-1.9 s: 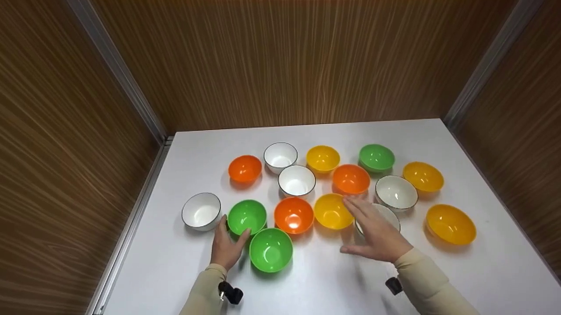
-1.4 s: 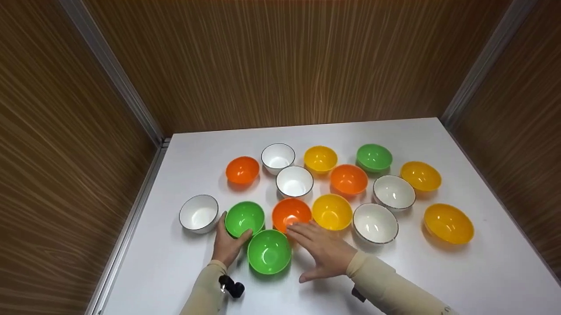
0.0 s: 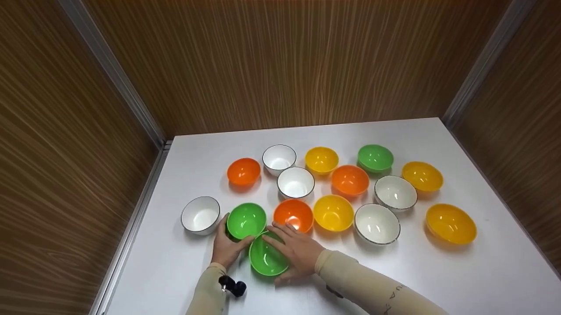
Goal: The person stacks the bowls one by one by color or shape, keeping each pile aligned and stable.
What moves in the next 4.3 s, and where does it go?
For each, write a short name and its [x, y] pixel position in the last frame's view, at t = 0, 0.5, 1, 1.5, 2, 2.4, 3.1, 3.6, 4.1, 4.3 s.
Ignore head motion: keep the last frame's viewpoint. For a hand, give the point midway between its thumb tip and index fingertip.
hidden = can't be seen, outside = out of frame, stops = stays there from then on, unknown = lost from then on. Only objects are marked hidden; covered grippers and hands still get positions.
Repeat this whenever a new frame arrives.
green plastic bowl: [269, 255] [269, 252] [263, 216] [250, 213] [242, 218] stops
right hand: [274, 256] [273, 253] [266, 217] [251, 214] [243, 217] [243, 219] [245, 218] [245, 217] [248, 206] [260, 187]

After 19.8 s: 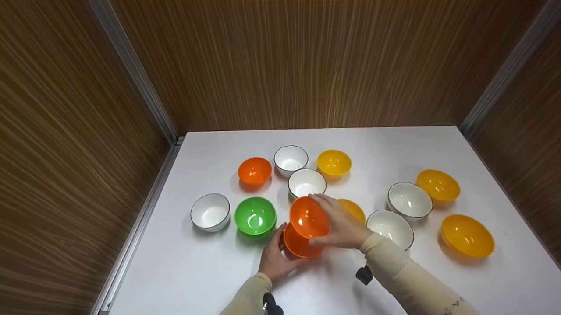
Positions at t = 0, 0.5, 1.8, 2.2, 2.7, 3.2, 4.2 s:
orange plastic bowl: [310, 218] [303, 232] [301, 235] stops
left hand: [301, 237] [301, 236] [299, 237] [299, 237] [298, 238] [298, 238] [276, 201]
right hand: [313, 216] [307, 228] [313, 235] stops

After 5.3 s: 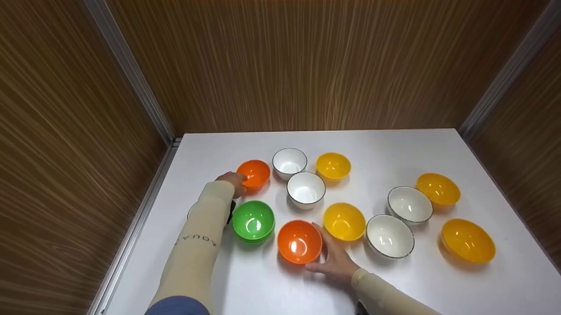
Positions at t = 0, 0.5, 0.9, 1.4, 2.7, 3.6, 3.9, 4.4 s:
orange plastic bowl: [300, 242] [300, 242] [300, 242] [299, 242] [297, 243] [301, 251] [304, 254] [307, 258]
orange plastic bowl: [253, 174] [249, 179] [248, 183] [248, 184] [250, 180] [287, 226] [290, 234] [296, 240]
left hand: [250, 183] [246, 195] [250, 186] [254, 184] [256, 180] [290, 224] [292, 233] [298, 239]

